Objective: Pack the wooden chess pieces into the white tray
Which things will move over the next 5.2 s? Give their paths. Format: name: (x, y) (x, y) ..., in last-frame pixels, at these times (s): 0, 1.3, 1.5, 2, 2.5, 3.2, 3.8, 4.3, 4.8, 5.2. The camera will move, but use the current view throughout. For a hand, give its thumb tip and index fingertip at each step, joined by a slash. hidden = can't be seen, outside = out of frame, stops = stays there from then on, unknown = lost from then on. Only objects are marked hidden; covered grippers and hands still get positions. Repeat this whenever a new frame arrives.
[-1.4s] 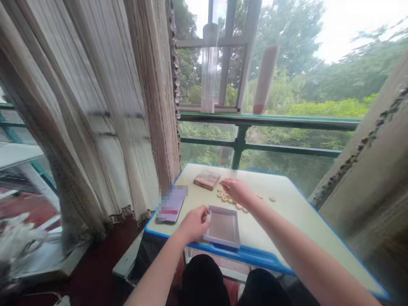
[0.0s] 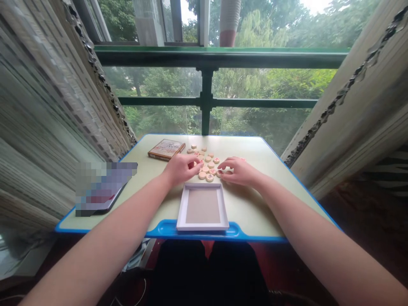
left hand: (201, 166)/(199, 167) (202, 172)/(201, 175) (202, 175)/(203, 176) (205, 172)/(203, 175) (202, 169)/(191, 178) (205, 169)/(210, 167) (202, 171)/(203, 171) (203, 166)/(201, 171) (205, 169)/(201, 172) (206, 177)/(202, 178)
right hand: (219, 174)/(217, 172) (227, 173)/(223, 170) (226, 170)/(224, 171) (227, 165)/(221, 168) (220, 167)/(213, 167) (222, 168)/(214, 170) (216, 169)/(215, 168) (218, 163)/(219, 171) (220, 165)/(219, 167) (224, 174)/(221, 173)

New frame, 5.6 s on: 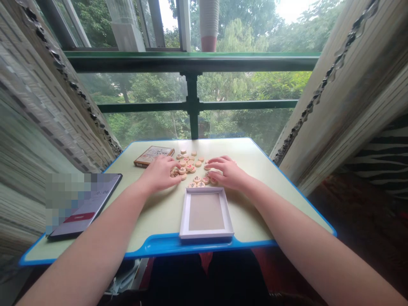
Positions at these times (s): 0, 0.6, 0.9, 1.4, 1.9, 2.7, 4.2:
left hand: (184, 176)/(182, 168) (189, 175)/(193, 169) (188, 171)/(192, 172) (189, 171)/(193, 171) (202, 167)/(201, 166) (202, 167)/(201, 167) (200, 169)/(200, 172)
right hand: (209, 172)/(205, 169) (210, 170)/(208, 171) (214, 168)/(213, 169) (219, 169)/(209, 169) (220, 165)/(220, 165) (216, 167)/(218, 168) (214, 168)/(214, 168)

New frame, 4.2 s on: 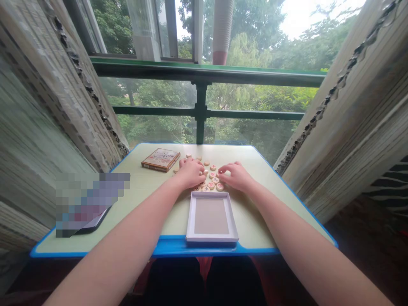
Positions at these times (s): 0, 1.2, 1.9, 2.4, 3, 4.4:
white square tray: (212, 218) (212, 218) (212, 218) (212, 218) (218, 213) (216, 209)
round wooden chess piece: hidden hidden hidden hidden (236, 171) (223, 171)
left hand: (205, 175)/(204, 178) (206, 187)/(208, 185) (191, 191)/(192, 193) (194, 189)/(192, 192) (199, 188)/(195, 190) (194, 168)/(195, 167)
right hand: (219, 175)/(218, 175) (218, 174)/(217, 175) (214, 179)/(212, 177) (211, 181)/(209, 177) (207, 198)/(205, 197) (225, 170)/(222, 170)

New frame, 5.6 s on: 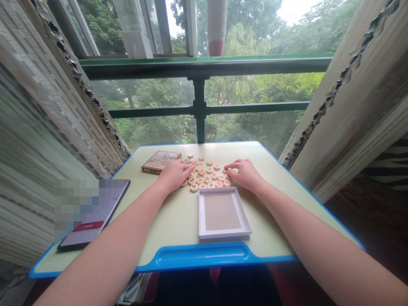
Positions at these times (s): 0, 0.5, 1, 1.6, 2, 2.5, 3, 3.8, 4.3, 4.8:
left hand: (193, 167)/(192, 173) (195, 166)/(192, 170) (190, 166)/(193, 167) (178, 168)/(188, 165) (182, 168)/(189, 170) (187, 169)/(192, 173) (192, 165)/(195, 170) (196, 162)/(198, 163) (196, 162)/(197, 164) (198, 163)/(197, 160)
right hand: (228, 170)/(224, 169) (228, 170)/(224, 171) (229, 170)/(225, 172) (197, 167)/(202, 168) (200, 169)/(204, 170) (200, 166)/(205, 165) (199, 162)/(200, 162) (199, 158)/(203, 160) (205, 161)/(207, 160) (205, 160)/(209, 165)

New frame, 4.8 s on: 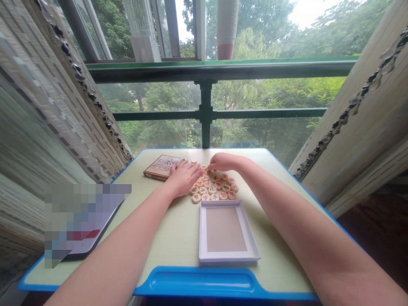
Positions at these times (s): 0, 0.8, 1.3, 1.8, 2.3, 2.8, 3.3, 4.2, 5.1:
left hand: (202, 170)/(201, 166) (195, 171)/(195, 174) (174, 168)/(186, 159) (182, 175)/(189, 172) (184, 176)/(187, 176) (182, 174)/(186, 177) (185, 175)/(184, 177) (181, 171)/(184, 173) (185, 170)/(189, 169)
right hand: (209, 167)/(213, 172) (204, 168)/(201, 167) (194, 165)/(194, 165) (196, 165)/(194, 161) (200, 163)/(196, 163) (206, 165)/(198, 166) (206, 162)/(199, 164) (202, 171)/(198, 172) (198, 173)/(198, 170)

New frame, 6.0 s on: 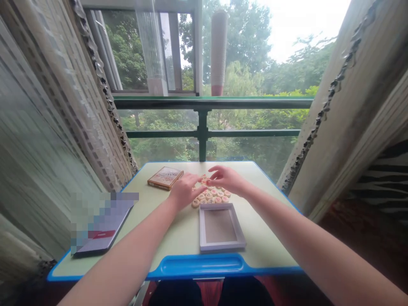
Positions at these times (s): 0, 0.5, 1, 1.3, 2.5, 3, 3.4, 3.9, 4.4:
left hand: (206, 187)/(203, 180) (209, 192)/(207, 184) (208, 190)/(208, 185) (206, 190)/(206, 184) (197, 184)/(197, 181) (197, 183)/(196, 183) (198, 182)/(199, 179) (191, 179)/(195, 179) (182, 178)/(188, 178)
right hand: (209, 183)/(207, 173) (217, 185)/(214, 182) (217, 187)/(212, 181) (214, 192)/(208, 186) (228, 185)/(221, 185) (224, 183)/(219, 186) (229, 179)/(224, 181) (226, 182)/(219, 182) (219, 173)/(213, 173)

